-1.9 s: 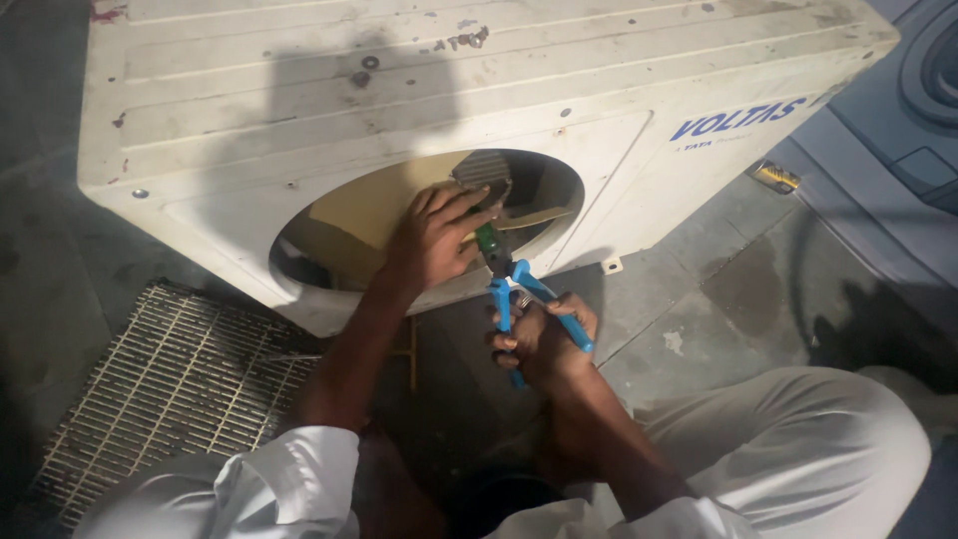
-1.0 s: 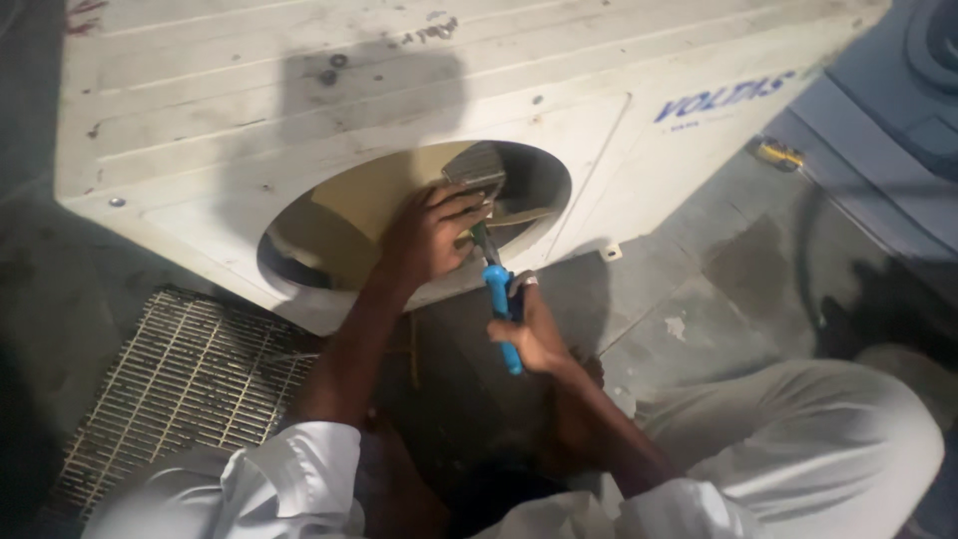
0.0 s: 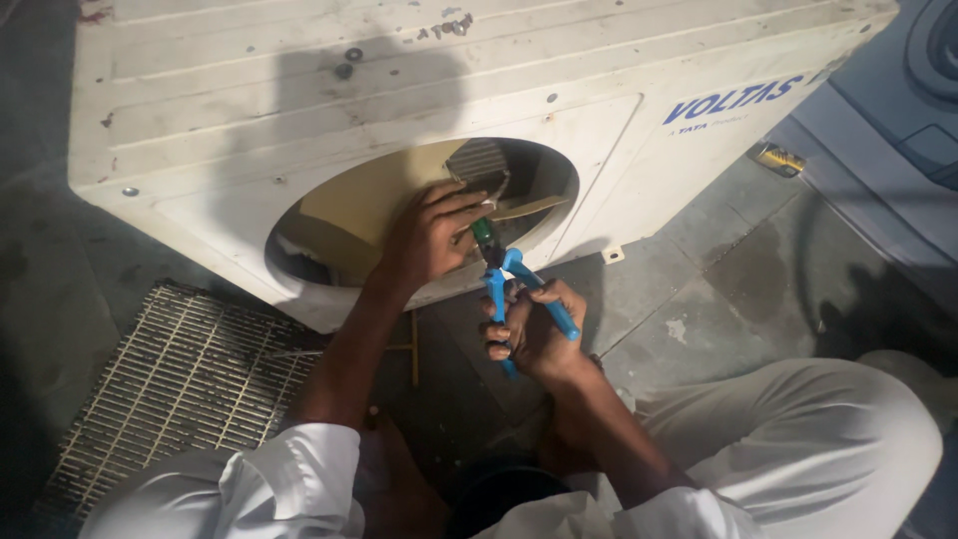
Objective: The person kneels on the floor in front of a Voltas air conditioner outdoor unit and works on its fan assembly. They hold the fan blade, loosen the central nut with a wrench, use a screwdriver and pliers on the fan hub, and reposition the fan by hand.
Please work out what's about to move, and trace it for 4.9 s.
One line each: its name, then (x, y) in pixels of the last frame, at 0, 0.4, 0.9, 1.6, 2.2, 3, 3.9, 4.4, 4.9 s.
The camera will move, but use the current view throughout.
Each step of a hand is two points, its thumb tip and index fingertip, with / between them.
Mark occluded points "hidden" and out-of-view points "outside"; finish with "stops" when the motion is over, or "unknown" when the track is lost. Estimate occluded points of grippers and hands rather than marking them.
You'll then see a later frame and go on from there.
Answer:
blue-handled pliers: (506, 277) (502, 275) (506, 286) (519, 299) (494, 381) (483, 375) stops
green-handled screwdriver: (482, 229) (477, 230) (506, 228) (470, 230) (447, 236) (478, 263) (485, 344) (487, 349) (490, 354)
T-wrench with yellow handle: (395, 347) (395, 347) (395, 347) (395, 347) (395, 347) (395, 347) (395, 347) (395, 347) (366, 339)
left hand: (466, 235)/(488, 208) (461, 231)/(488, 201) (475, 239)/(488, 204) (465, 237)/(484, 206) (458, 234)/(471, 203) (477, 249)/(500, 220) (406, 268)/(410, 211) (412, 265)/(421, 209) (407, 216)/(393, 206)
right hand: (543, 292)/(501, 291) (539, 290)/(508, 292) (500, 310)/(509, 293) (527, 327)/(507, 303) (510, 412)/(498, 387) (523, 265)/(501, 268) (505, 363)/(512, 359) (474, 354)/(480, 343) (399, 355)/(398, 342)

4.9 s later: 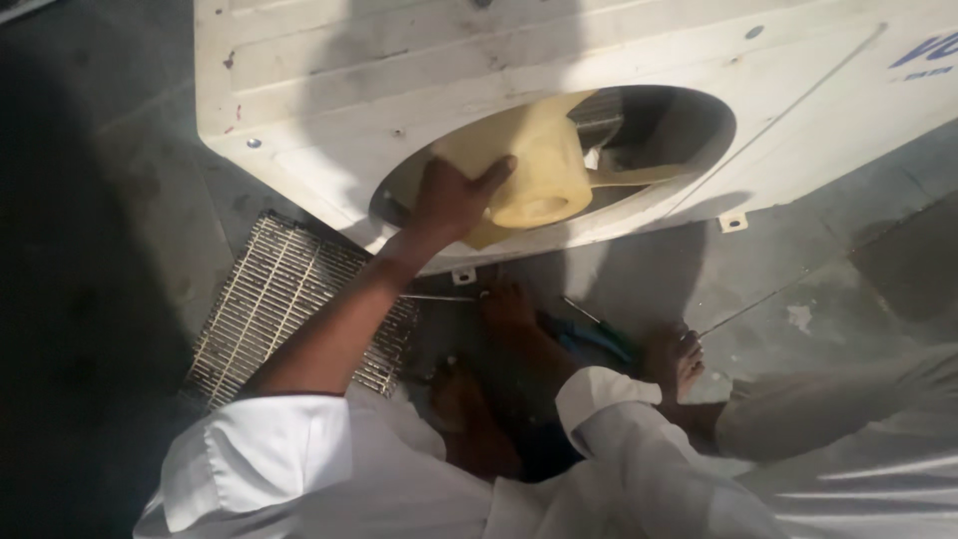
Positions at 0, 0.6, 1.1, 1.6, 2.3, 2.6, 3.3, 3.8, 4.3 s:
T-wrench with yellow handle: (457, 298) (498, 338) (566, 377) (582, 375) (595, 353) (586, 359) (582, 356) (576, 336) (597, 347)
left hand: (513, 172)/(497, 158) (515, 155)/(497, 141) (536, 143)/(512, 132) (528, 139)/(498, 108) (526, 143)/(498, 115) (523, 143)/(496, 119) (521, 144)/(491, 112) (520, 145)/(490, 136) (516, 152)/(504, 116)
right hand: (482, 310)/(482, 297) (524, 309)/(526, 335) (602, 361)/(578, 367) (615, 372)/(641, 346) (609, 349)/(602, 349) (604, 352)/(594, 347) (600, 353)/(593, 344) (597, 365)/(593, 343) (583, 367)/(584, 358)

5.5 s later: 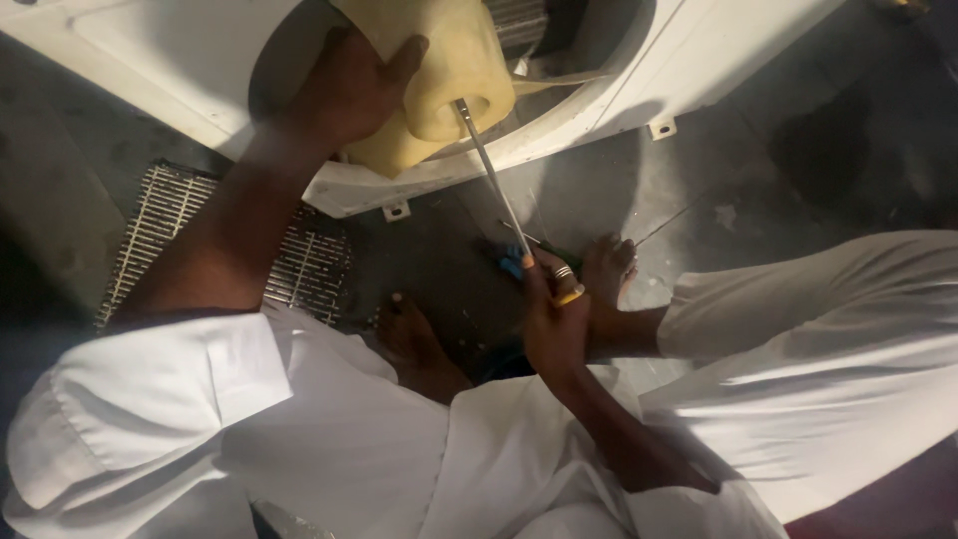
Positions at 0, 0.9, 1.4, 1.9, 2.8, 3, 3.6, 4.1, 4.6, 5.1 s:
left hand: (420, 48)/(395, 41) (416, 50)/(382, 31) (418, 49)/(392, 35) (402, 88)/(389, 44) (400, 58)/(394, 65) (400, 51)/(394, 51) (408, 56)/(396, 44) (365, 147)/(398, 195) (394, 176)/(383, 162) (407, 178)/(408, 156)
right hand: (528, 266)/(524, 255) (519, 275)/(513, 265) (524, 273)/(517, 259) (524, 272)/(520, 258) (505, 275)/(512, 261) (514, 262)/(497, 262) (551, 253)/(517, 252) (541, 276)/(527, 301) stops

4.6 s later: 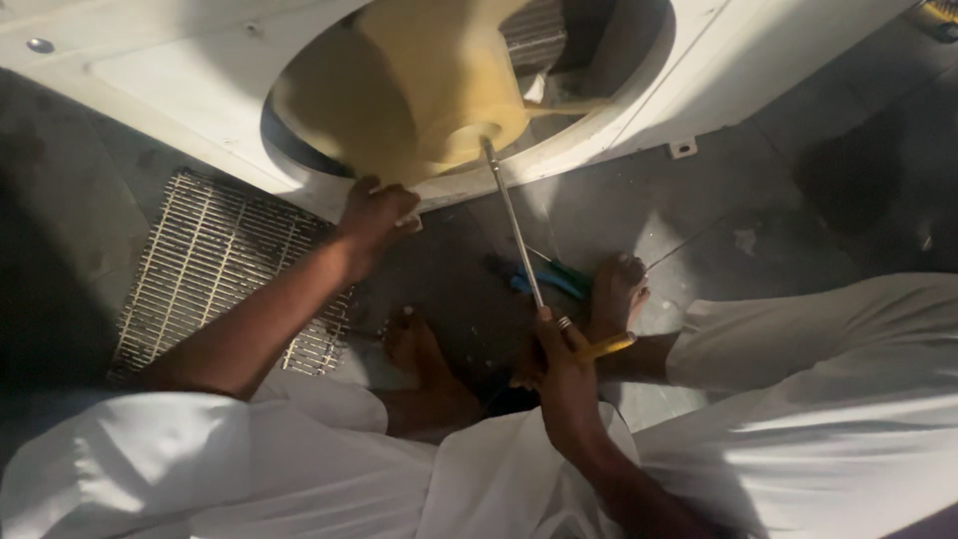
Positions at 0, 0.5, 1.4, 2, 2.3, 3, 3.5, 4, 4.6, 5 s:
T-wrench with yellow handle: (521, 247) (520, 251) (524, 254) (524, 254) (522, 256) (517, 261) (522, 255) (533, 312) (487, 314) (463, 299)
left hand: (408, 197)/(398, 180) (420, 198)/(423, 176) (433, 194)/(436, 110) (419, 168)/(437, 97) (413, 171)/(419, 93) (419, 200)/(405, 105) (426, 280)/(421, 254) (390, 284)/(369, 267) (422, 279)/(402, 265) (415, 282)/(397, 270)
right hand: (547, 310)/(533, 340) (548, 309)/(530, 335) (545, 315)/(533, 342) (543, 320)/(531, 338) (544, 317)/(528, 338) (540, 320)/(526, 343) (544, 327)/(532, 339) (609, 335)/(605, 342) (498, 339)/(500, 332) (484, 252)/(503, 209)

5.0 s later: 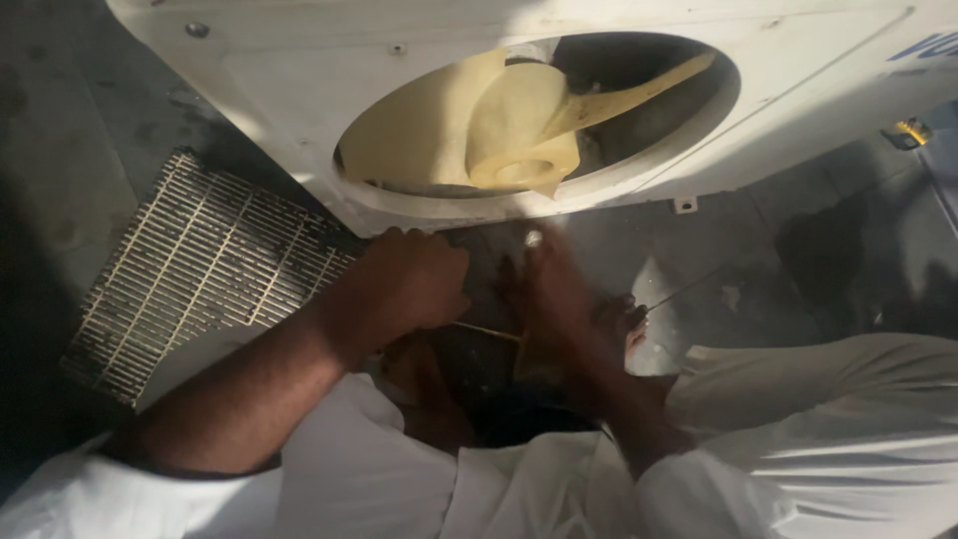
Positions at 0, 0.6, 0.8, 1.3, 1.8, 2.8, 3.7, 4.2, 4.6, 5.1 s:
yellowish plastic fan: (521, 129) (513, 126) (523, 125) (537, 124) (538, 129) (530, 128) (578, 124) stops
left hand: (458, 304)/(440, 289) (462, 261)/(442, 248) (457, 268)/(440, 238) (481, 245)/(476, 165) (484, 252)/(484, 176) (470, 244)/(468, 177) (590, 173)/(603, 136) outside outside outside
right hand: (508, 280)/(531, 241) (574, 189)/(575, 161) (585, 217)/(594, 178) (587, 237)/(570, 187) (593, 238)/(579, 188) (595, 257)/(572, 210) outside outside outside outside

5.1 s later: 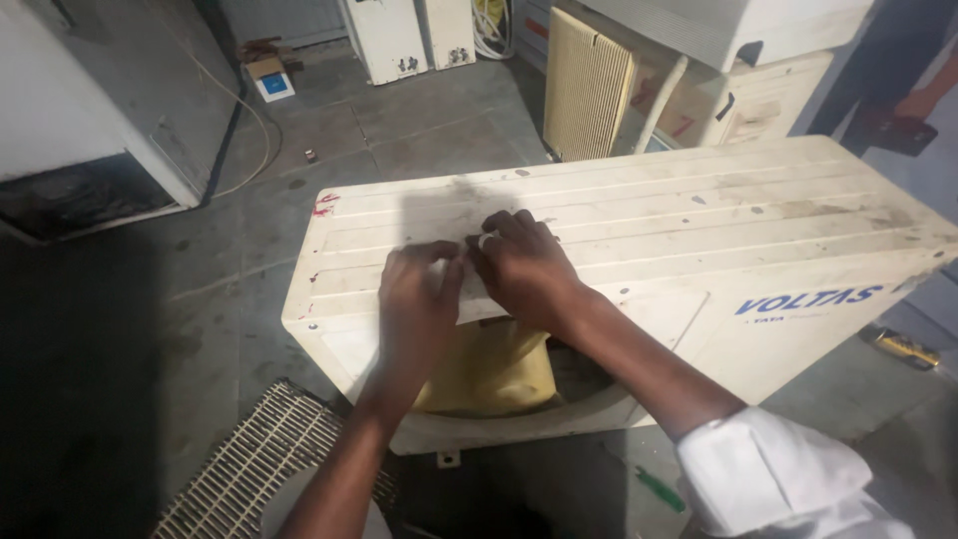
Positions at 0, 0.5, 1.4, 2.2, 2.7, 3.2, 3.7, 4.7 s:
green-handled screwdriver: (653, 484) (653, 484) (653, 484) (653, 484) (653, 484) hidden hidden (636, 467)
small metal washer: (472, 244) hidden hidden hidden (538, 349) hidden hidden hidden
small metal nut: (460, 255) hidden hidden (512, 363) (542, 374) hidden hidden hidden
left hand: (458, 263)/(454, 253) (453, 382)/(456, 367) (479, 405)/(492, 403) (492, 350)/(530, 341) (518, 340)/(559, 326) (511, 397)/(525, 406) outside outside
right hand: (484, 257)/(489, 251) (480, 249)/(487, 248) (506, 417)/(499, 400) (536, 262)/(533, 258) (539, 274)/(533, 262) (549, 424)/(533, 402) (571, 511)/(568, 507) (651, 500)/(660, 476)

